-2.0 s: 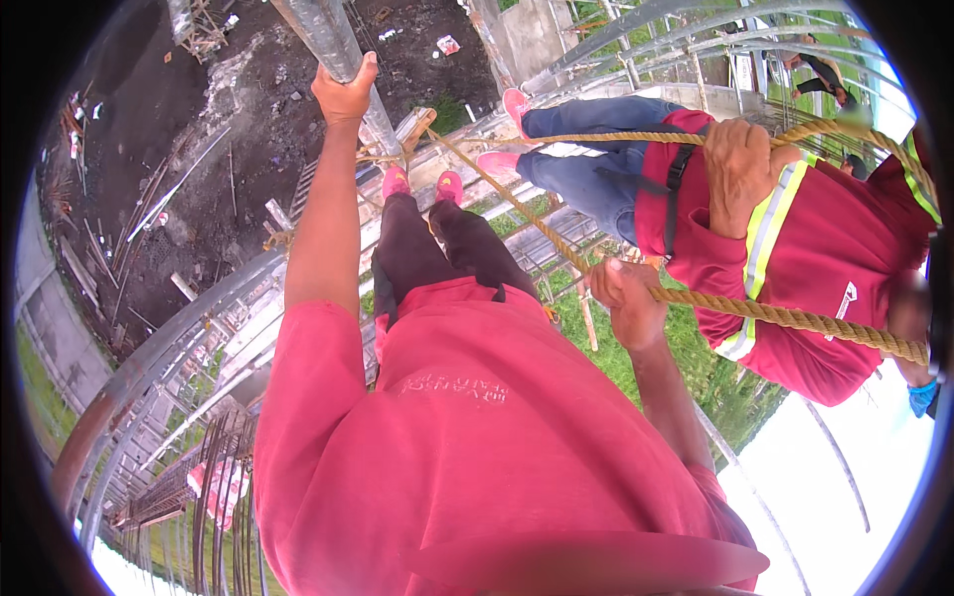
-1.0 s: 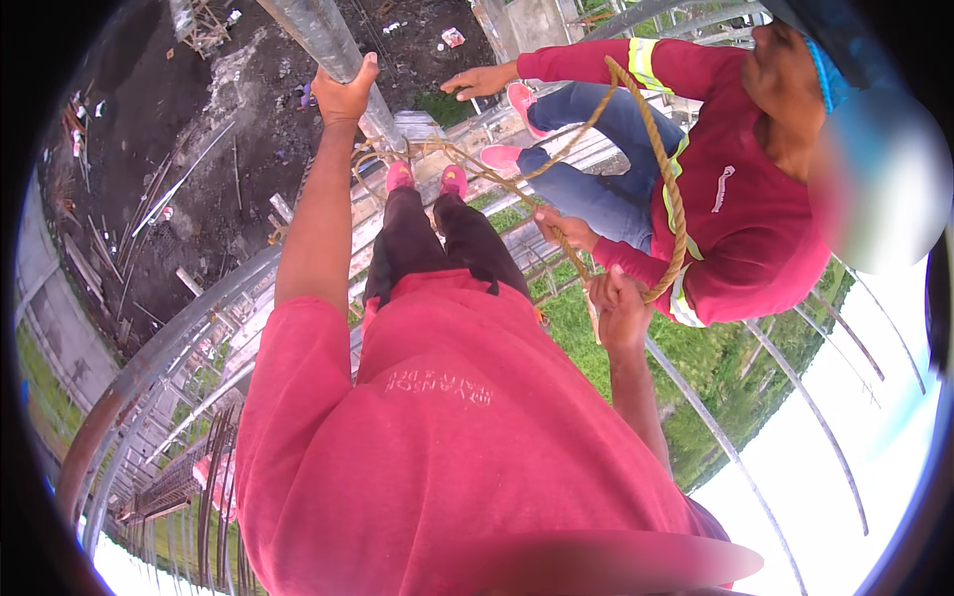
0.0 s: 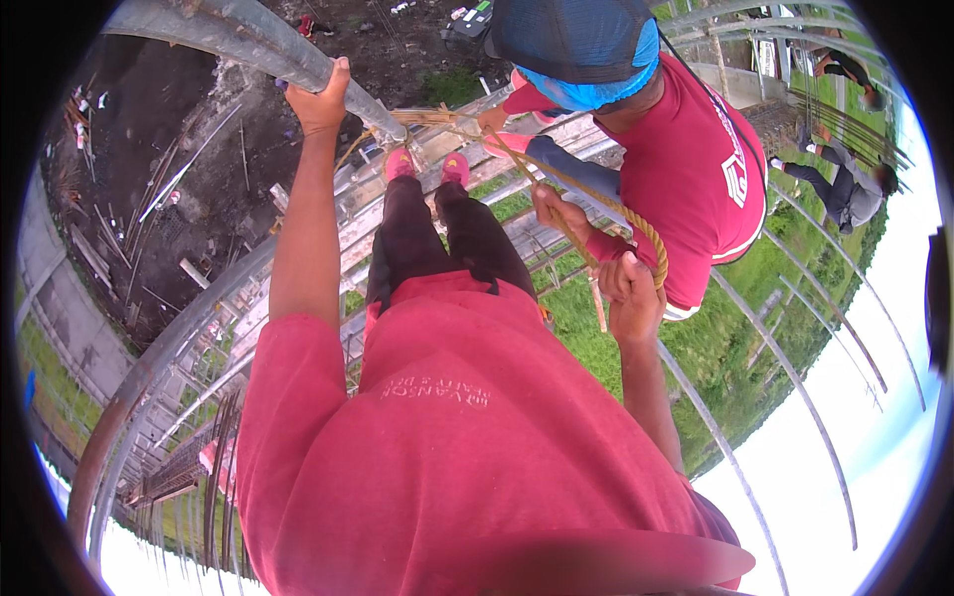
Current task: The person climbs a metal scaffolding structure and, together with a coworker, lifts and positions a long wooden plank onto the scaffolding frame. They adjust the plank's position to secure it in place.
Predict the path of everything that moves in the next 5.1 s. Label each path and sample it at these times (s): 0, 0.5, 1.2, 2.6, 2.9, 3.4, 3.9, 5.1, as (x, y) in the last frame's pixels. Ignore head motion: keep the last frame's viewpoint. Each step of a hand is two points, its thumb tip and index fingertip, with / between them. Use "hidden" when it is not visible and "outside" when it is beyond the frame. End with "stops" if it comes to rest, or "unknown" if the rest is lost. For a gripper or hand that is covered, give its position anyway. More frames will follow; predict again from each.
long gray wood-framed plank: (428, 119) (428, 119) (428, 119) (468, 78) (476, 85) (479, 93) (489, 113) (530, 114)
yellow rope: (650, 253) (534, 225) (619, 229) (657, 64) (657, 64) (657, 64) (657, 64) (464, 155)
left hand: (344, 60)/(335, 62) (352, 64)/(345, 66) (336, 79)/(310, 71) (316, 48)/(275, 54) (313, 47)/(289, 52) (313, 47)/(303, 51) (352, 42)/(322, 42) (443, 203)/(445, 197)
right hand: (632, 254)/(632, 292) (561, 274)/(573, 281) (583, 211)/(583, 209) (473, 115)/(474, 113) (475, 119)/(476, 119) (524, 133)/(523, 132) (515, 153)/(511, 150) (519, 143)/(513, 141)

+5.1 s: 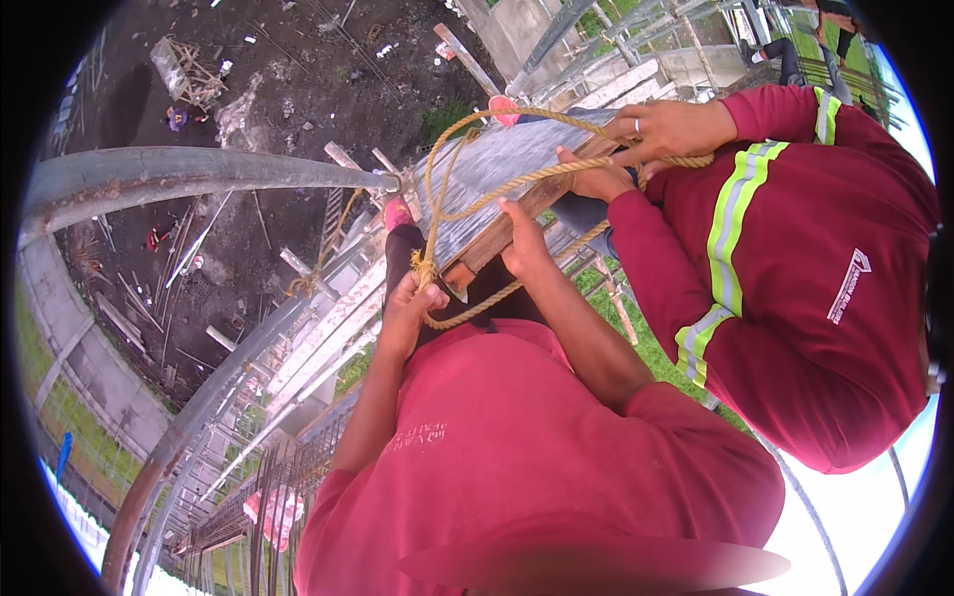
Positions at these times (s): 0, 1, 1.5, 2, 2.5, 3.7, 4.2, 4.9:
long gray wood-framed plank: (499, 176) (498, 162) (500, 174) (491, 185) (481, 174) (479, 195) (541, 183) (637, 204)
yellow rope: (435, 238) (476, 205) (497, 121) (469, 88) (415, 155) stops
left hand: (431, 283)/(434, 274) (444, 225)/(466, 220) (444, 219)/(461, 215) (448, 222)/(469, 217) (452, 219)/(476, 213) (465, 258)/(502, 294) (429, 212)/(466, 225) (446, 200)/(461, 197)
right hand: (502, 199)/(497, 196) (524, 195)/(513, 196) (566, 99)/(576, 110) (536, 106)/(537, 91) (516, 262)/(518, 262) (478, 199)/(448, 208) (514, 266)/(490, 266) (513, 268)/(489, 277)

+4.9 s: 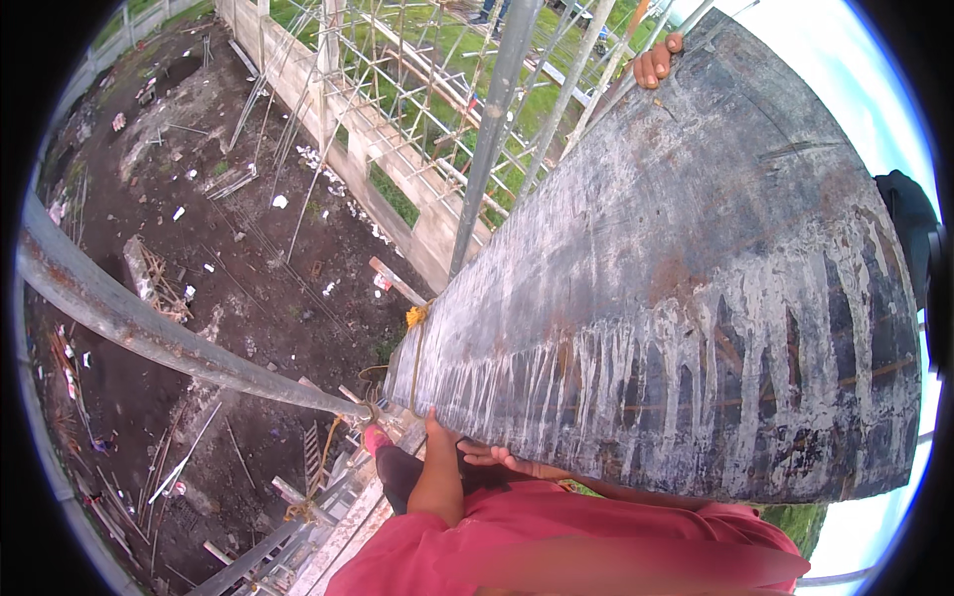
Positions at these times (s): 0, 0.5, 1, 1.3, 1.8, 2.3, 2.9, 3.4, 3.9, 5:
long gray wood-framed plank: (596, 320) (544, 299) (525, 295) (487, 337) (457, 372) (448, 374) (456, 355) (464, 364) (455, 369) (418, 337)
left hand: (431, 404)/(443, 399) (414, 404)/(427, 398) (419, 401)/(446, 392) (428, 400)/(463, 406) (409, 395)/(410, 404) (394, 395)/(387, 407) (385, 406)/(414, 424) (400, 400)/(412, 389) (382, 387)/(394, 377) (340, 364)/(347, 359)
right hand: (515, 435)/(496, 448) (450, 477)/(447, 436) (437, 427)/(445, 395) (458, 432)/(472, 406) (580, 438)/(636, 348) (573, 432)/(636, 333) (625, 416)/(661, 354) (649, 438)/(673, 408) (652, 468)/(654, 457) unknown

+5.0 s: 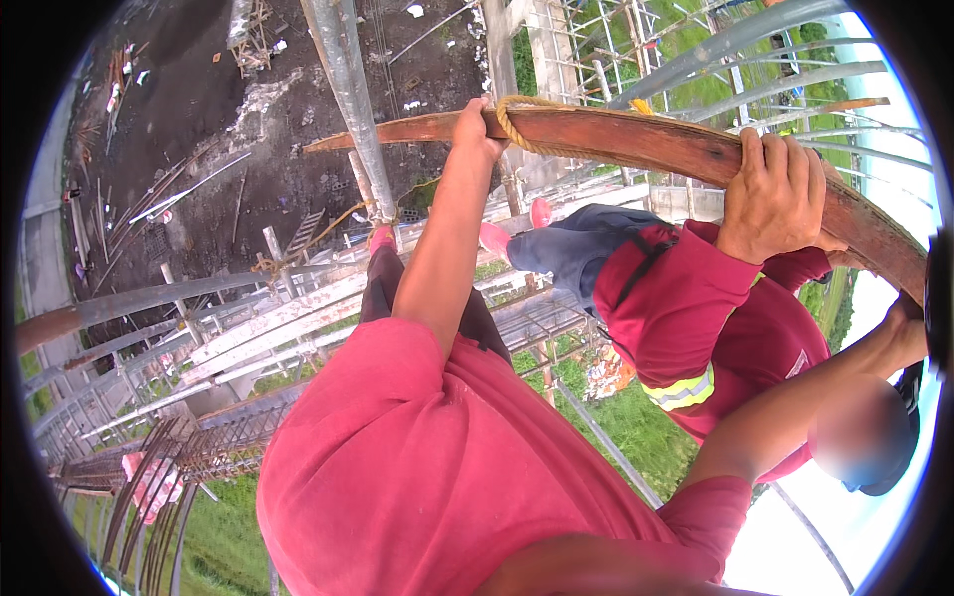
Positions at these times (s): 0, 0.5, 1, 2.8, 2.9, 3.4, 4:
long gray wood-framed plank: (589, 134) (595, 146) (595, 139) (542, 126) (543, 125) (539, 151) (546, 114)
left hand: (482, 101)/(490, 103) (492, 110)/(493, 118) (497, 110)/(498, 114) (344, 177)/(354, 182) (347, 150)/(357, 161) (395, 123)/(396, 133) (379, 110)/(381, 117)

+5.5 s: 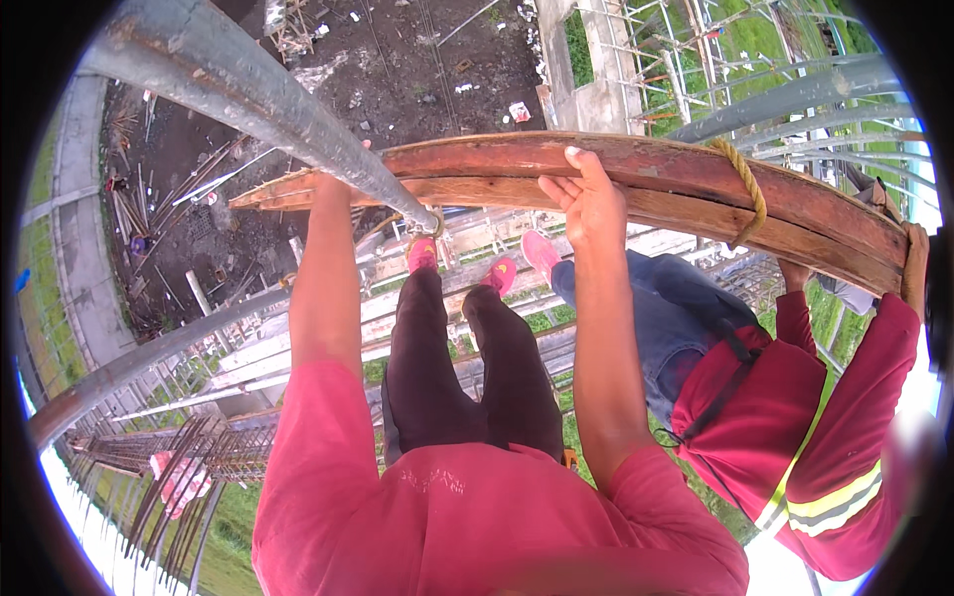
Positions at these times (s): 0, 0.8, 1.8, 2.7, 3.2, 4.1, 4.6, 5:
long gray wood-framed plank: (559, 171) (614, 189) (571, 198) (554, 184) (556, 194) (549, 190) (539, 194) (534, 194)
left hand: (335, 144)/(336, 157) (359, 257)/(343, 243) (204, 105)/(209, 113) (484, 195)/(500, 153) (487, 198)/(497, 173) (506, 204)/(513, 179) stops
right hand: (573, 150)/(574, 149) (591, 178)/(582, 179) (599, 211)/(579, 200) (585, 188)/(571, 184) (593, 215)/(578, 203) (646, 222)/(639, 220) (650, 191)/(639, 188) (654, 192)/(634, 179)

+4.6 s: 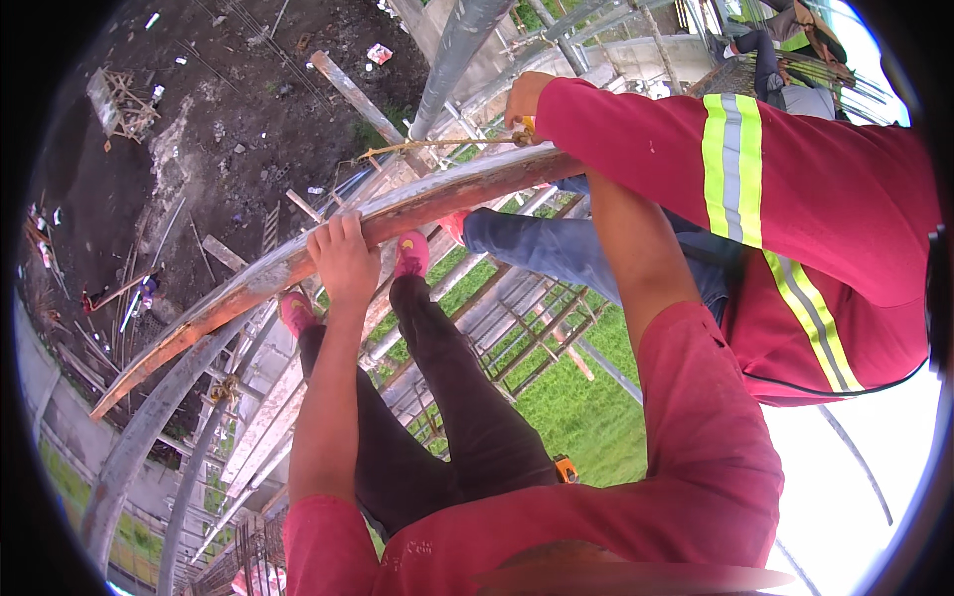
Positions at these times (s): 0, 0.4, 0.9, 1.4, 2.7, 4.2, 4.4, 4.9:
long gray wood-framed plank: (400, 206) (394, 210) (395, 210) (378, 216) (400, 209) (399, 208) (377, 212) (371, 214)
left hand: (367, 246)/(356, 215) (368, 246)/(356, 216) (368, 245)/(356, 215) (373, 246)/(359, 215) (368, 241)/(358, 213) (337, 288)/(315, 258) (294, 382)/(279, 369) (152, 511)/(117, 485)
right hand: (538, 124)/(521, 125) (543, 124)/(511, 117) (559, 120)/(536, 113) (566, 137)/(552, 128) (581, 210)/(587, 205) (414, 173)/(439, 182) stops

